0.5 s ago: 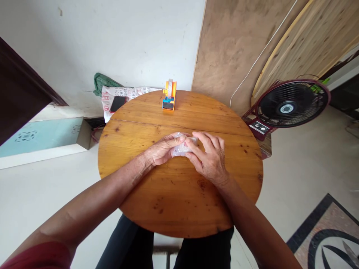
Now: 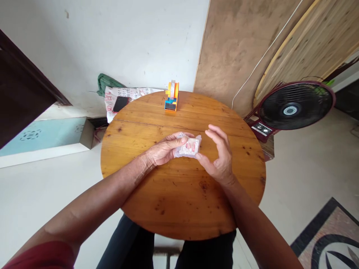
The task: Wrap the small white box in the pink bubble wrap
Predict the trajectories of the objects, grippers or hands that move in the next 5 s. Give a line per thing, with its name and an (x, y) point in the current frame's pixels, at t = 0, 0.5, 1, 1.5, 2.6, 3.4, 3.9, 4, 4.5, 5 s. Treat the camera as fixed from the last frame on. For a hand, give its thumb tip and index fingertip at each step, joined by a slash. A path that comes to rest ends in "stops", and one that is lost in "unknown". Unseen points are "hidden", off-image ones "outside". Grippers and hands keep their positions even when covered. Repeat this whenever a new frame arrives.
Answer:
small white box wrapped in pink bubble wrap: (187, 146) (187, 147) (188, 152) (185, 154) stops
left hand: (188, 138)/(193, 137) (188, 139)/(193, 133) (191, 141)/(188, 132) (193, 147)/(191, 138) (193, 143)/(190, 139) (189, 146)/(187, 137) (184, 134)/(181, 134) (181, 132)/(178, 132) (185, 137)/(180, 141) (191, 146)/(186, 143)
right hand: (195, 154)/(203, 133) (191, 155)/(196, 135) (193, 156)/(193, 137) (190, 158)/(190, 138) (189, 159)/(189, 140) (189, 160)/(189, 140) (221, 134)/(211, 135) (221, 133)/(212, 135) (211, 133)/(204, 138) (210, 133)/(203, 138)

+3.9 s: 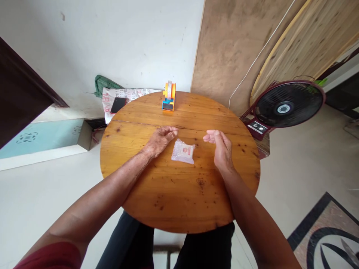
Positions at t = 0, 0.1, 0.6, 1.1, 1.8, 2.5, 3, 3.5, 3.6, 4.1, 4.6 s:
left hand: (181, 133)/(179, 133) (178, 131)/(175, 132) (182, 136)/(178, 140) (188, 145)/(184, 142) (191, 144)/(184, 146) (185, 138)/(180, 143) (178, 135)/(176, 137) (187, 144)/(184, 142) (187, 145)/(184, 142) (186, 145)/(183, 147) (186, 141)/(182, 145)
right hand: (216, 132)/(207, 133) (217, 131)/(208, 134) (208, 131)/(201, 137) stops

